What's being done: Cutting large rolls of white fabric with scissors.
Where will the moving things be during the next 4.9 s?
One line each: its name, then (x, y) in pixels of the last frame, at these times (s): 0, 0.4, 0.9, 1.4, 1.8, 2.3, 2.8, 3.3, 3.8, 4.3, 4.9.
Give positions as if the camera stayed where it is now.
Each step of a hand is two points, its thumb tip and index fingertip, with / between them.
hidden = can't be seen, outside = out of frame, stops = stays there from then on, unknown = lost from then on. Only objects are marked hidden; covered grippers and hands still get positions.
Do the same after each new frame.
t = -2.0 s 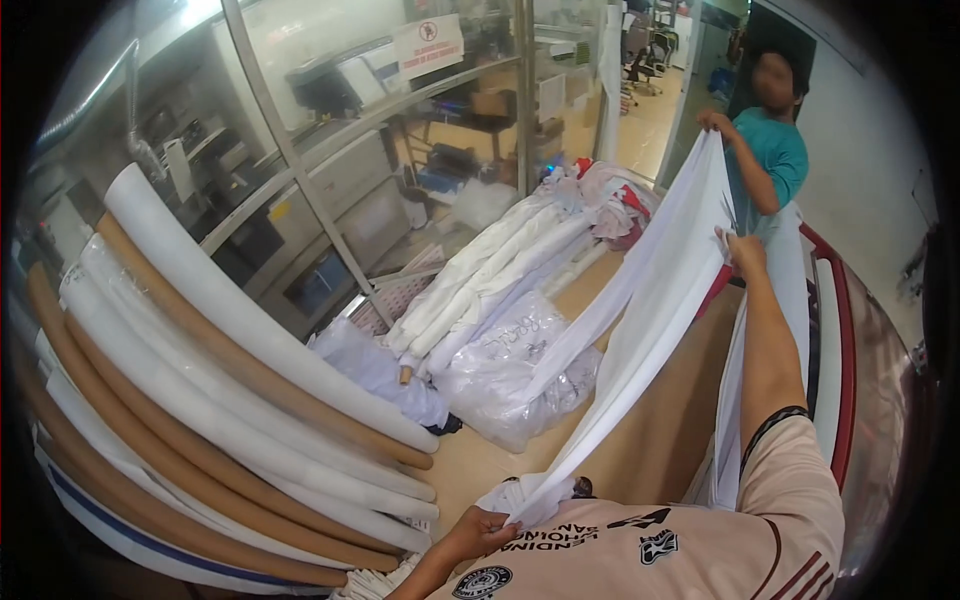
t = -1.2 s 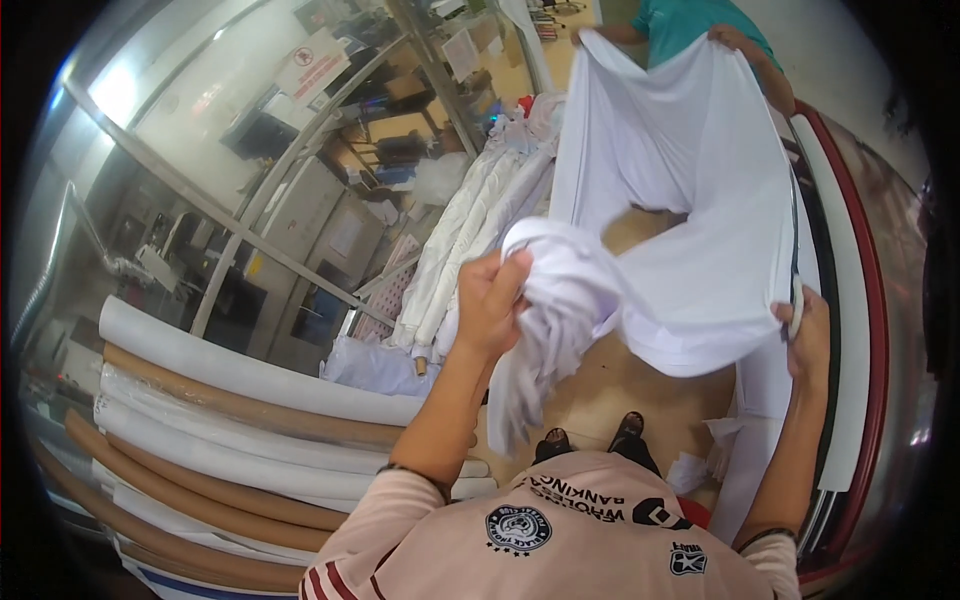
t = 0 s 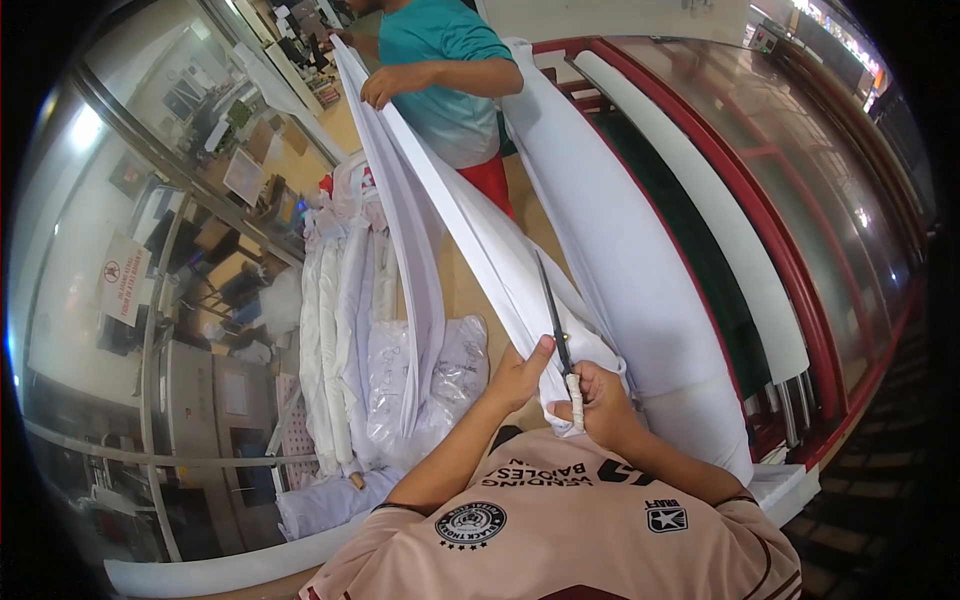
large scissors with white-wrapped handle: (562, 348) (581, 387) (550, 389) (538, 382) (511, 350) (388, 188) (405, 168) (465, 160) (721, 63) (782, 40) (784, 123)
long white fabric sheet: (495, 255) (488, 281) (451, 289) (445, 286) (449, 281) (400, 235) (391, 257) (415, 273) (546, 132) (739, 146) (668, 162)
left hand: (549, 339)/(555, 334) (549, 368)/(557, 360) (515, 372)/(520, 371) (522, 382)/(526, 382) (535, 395)/(542, 396) (516, 441)/(516, 435) (472, 483)/(478, 503) (311, 473)/(322, 453) unknown
right hand: (552, 410)/(563, 392) (585, 435)/(599, 427) (589, 390)/(574, 428) (576, 374)/(563, 421) (530, 352)/(529, 382) (381, 184)/(409, 208) (406, 193)/(425, 185) (477, 201)/(482, 191) (723, 68)/(721, 84) (779, 63)/(781, 67) (776, 180)/(780, 173)

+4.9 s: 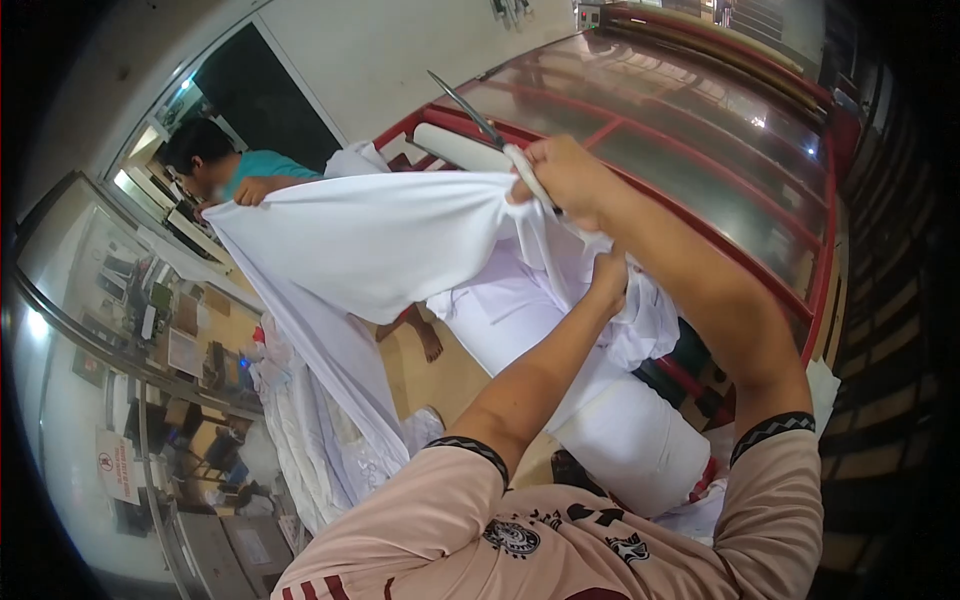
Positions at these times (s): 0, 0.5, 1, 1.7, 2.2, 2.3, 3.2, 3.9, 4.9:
large scissors with white-wrapped handle: (497, 138) (425, 367) (363, 422) (400, 474) (398, 460) (395, 460) (294, 369) (322, 312) (472, 434)
long white fabric sheet: (435, 240) (339, 308) (280, 351) (331, 357) (327, 352) (325, 353) (310, 339) (306, 352) (326, 364)
left hand: (623, 241)/(634, 247) (498, 428)/(482, 411) (395, 426)/(416, 431) (408, 444)/(439, 453) (421, 443)/(451, 453) (423, 442)/(451, 453) (475, 450)/(474, 453) (494, 483)/(496, 487) (443, 420)/(457, 445)
right hand: (515, 201)/(521, 189) (430, 416)/(439, 395) (368, 444)/(377, 437) (403, 490)/(430, 499) (403, 472)/(426, 487) (400, 472)/(426, 486) (294, 372)/(329, 384) (339, 332)/(347, 317) (483, 479)/(494, 467)

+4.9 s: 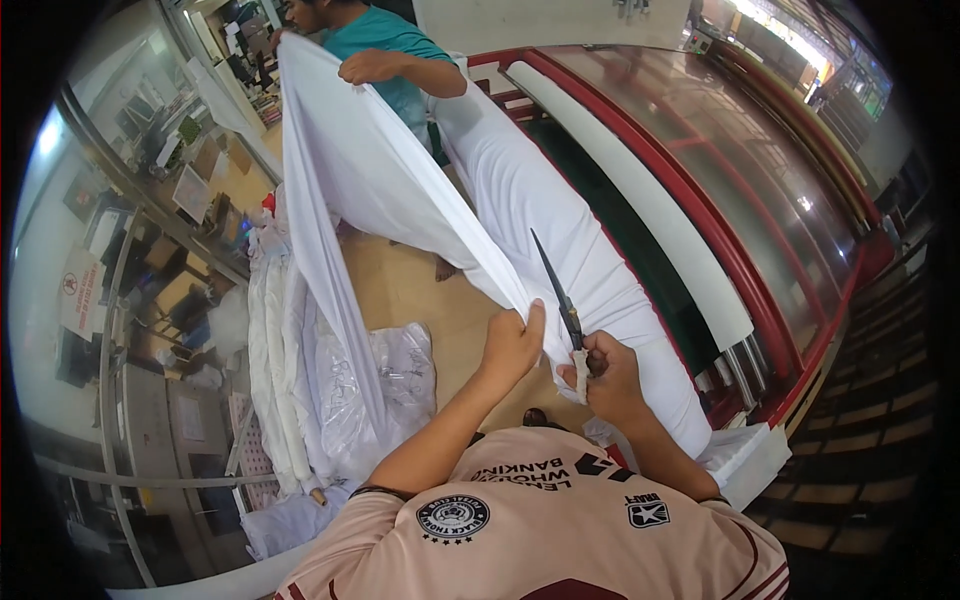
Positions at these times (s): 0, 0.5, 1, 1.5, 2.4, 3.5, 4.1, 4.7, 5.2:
large scissors with white-wrapped handle: (571, 321) (541, 347) (531, 335) (452, 256) (400, 135) (633, 273) (578, 309) (543, 326) (533, 314)
long white fabric sheet: (435, 202) (412, 238) (407, 233) (399, 225) (384, 231) (439, 203) (430, 220) (423, 222) (426, 232)
left hand: (542, 300)/(535, 335) (519, 327)/(517, 356) (506, 324)/(503, 354) (519, 341)/(518, 362) (554, 403)/(549, 405) (523, 251)/(505, 255) (510, 277)/(513, 299) (516, 285)/(507, 302) (516, 296)/(510, 307)
right hand: (564, 373)/(582, 362) (566, 362)/(569, 382) (558, 336)/(560, 368) (462, 252)/(478, 283) (412, 150)/(427, 141) (609, 327)/(623, 316) (574, 350)/(587, 343) (562, 356)/(572, 364) (541, 325)/(559, 348)

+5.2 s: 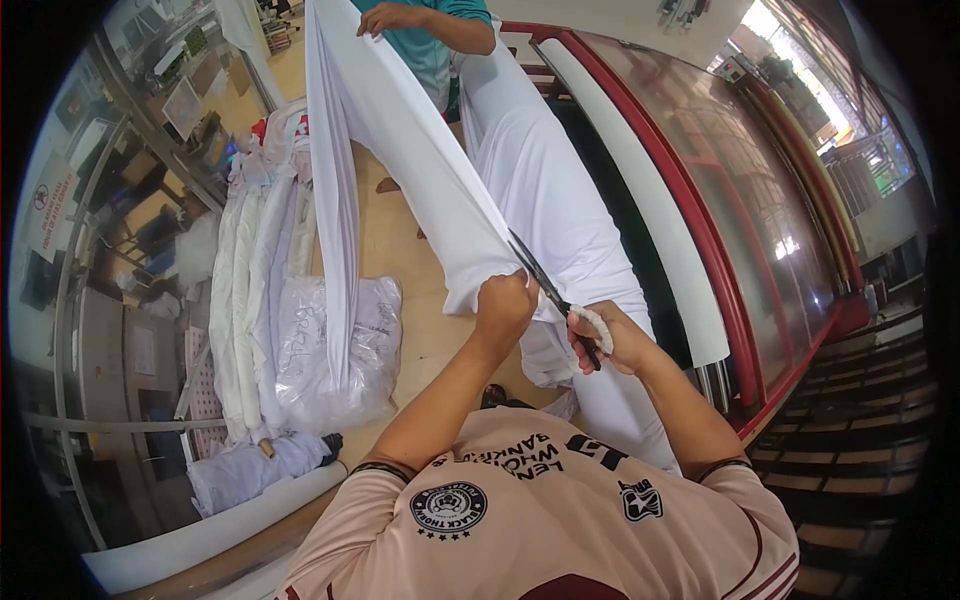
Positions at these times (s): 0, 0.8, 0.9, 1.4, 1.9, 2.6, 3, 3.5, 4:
large scissors with white-wrapped handle: (558, 301) (444, 100) (426, 60) (490, 77) (656, 243) (589, 289) (590, 289) (562, 278) (411, 101)
long white fabric sheet: (450, 187) (430, 191) (438, 187) (440, 186) (518, 133) (478, 167) (469, 175) (435, 184) (420, 189)
left hand: (534, 277)/(524, 287) (566, 385)/(546, 385) (570, 411)/(549, 410) (557, 387)/(540, 392) (546, 223)/(545, 215) (571, 285)/(570, 293) (565, 284)/(559, 300) (552, 289)/(533, 306) (564, 375)/(547, 381)
right hand: (567, 315)/(577, 341) (447, 95)/(470, 130) (420, 53)/(446, 82) (494, 101)/(510, 98) (638, 272)/(653, 261) (585, 352)/(590, 333) (601, 338)/(612, 332) (579, 304)/(596, 316) (430, 105)/(462, 134)

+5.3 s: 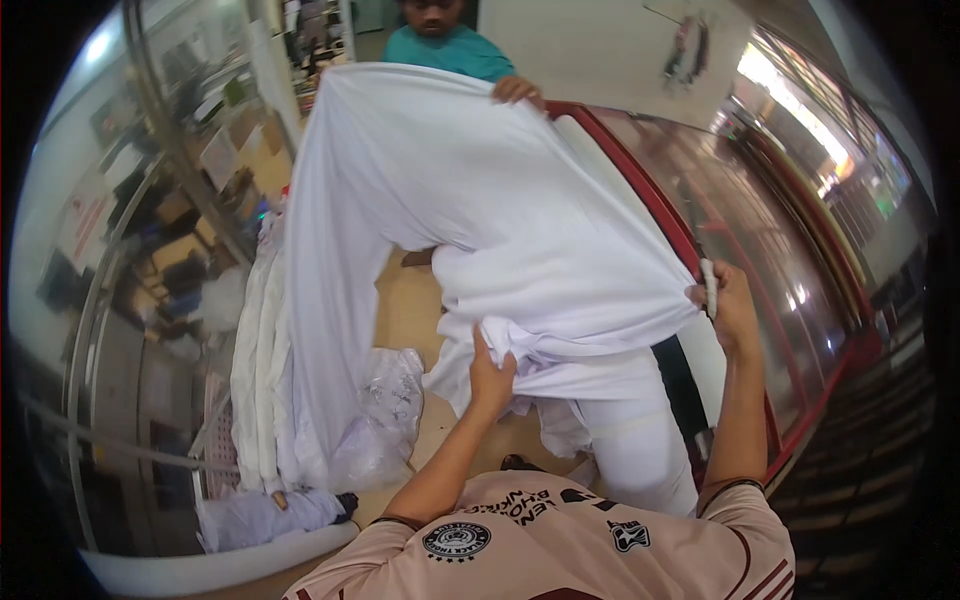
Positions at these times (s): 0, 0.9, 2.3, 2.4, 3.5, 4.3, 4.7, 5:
large scissors with white-wrapped handle: (703, 264) (618, 398) (436, 129) (428, 124) (642, 337) (598, 381) (602, 387) (585, 393)
long white fabric sheet: (518, 225) (492, 296) (466, 275) (451, 282) (530, 229) (492, 277) (479, 289) (475, 292)
left hand: (504, 349)/(498, 331) (558, 373)/(546, 395) (575, 486)/(562, 480) (573, 490)/(560, 484) (573, 305)/(564, 331) (550, 361)/(552, 372) (539, 373)/(531, 397) (535, 378)/(535, 388)
right hand: (684, 293)/(694, 284) (623, 434)/(622, 433) (423, 113)/(448, 139) (409, 131)/(441, 136) (622, 388)/(637, 375) (609, 405)/(614, 412) (616, 403)/(618, 416) (604, 400)/(603, 425)

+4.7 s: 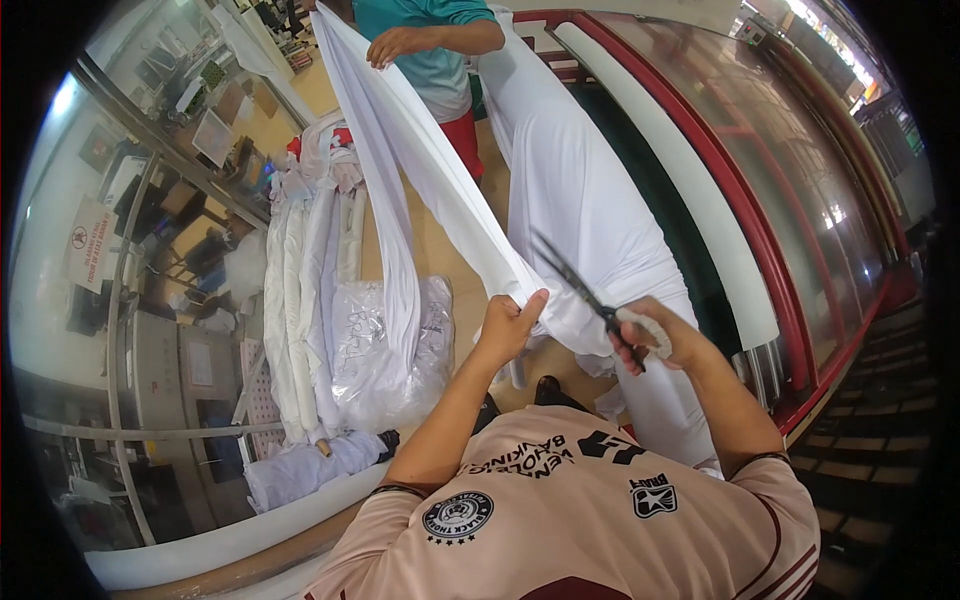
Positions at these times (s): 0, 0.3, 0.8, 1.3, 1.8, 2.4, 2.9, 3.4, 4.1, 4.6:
large scissors with white-wrapped handle: (603, 312) (586, 319) (583, 313) (578, 316) (513, 198) (411, 70) (520, 93) hidden (720, 219) (695, 258)
long white fabric sheet: (465, 210) (464, 213) (459, 205) (461, 205) (464, 201) (440, 218) (473, 181) (651, 77) (537, 188) (531, 178)
left hand: (541, 295)/(535, 323) (539, 301)/(541, 311) (540, 299)/(542, 311) (541, 302)/(544, 314) (556, 336)/(544, 354) (598, 419)/(573, 413) (559, 344)/(551, 350) (822, 130)/(813, 120) (581, 344)/(588, 341) (380, 470)/(380, 469)
right hand: (618, 333)/(624, 346) (606, 328)/(610, 355) (616, 317)/(609, 351) (606, 318)/(604, 353) (525, 180)/(531, 226) (396, 95)/(442, 92) (526, 125)/(533, 122) outside (699, 237)/(709, 229) (676, 265)/(687, 264)

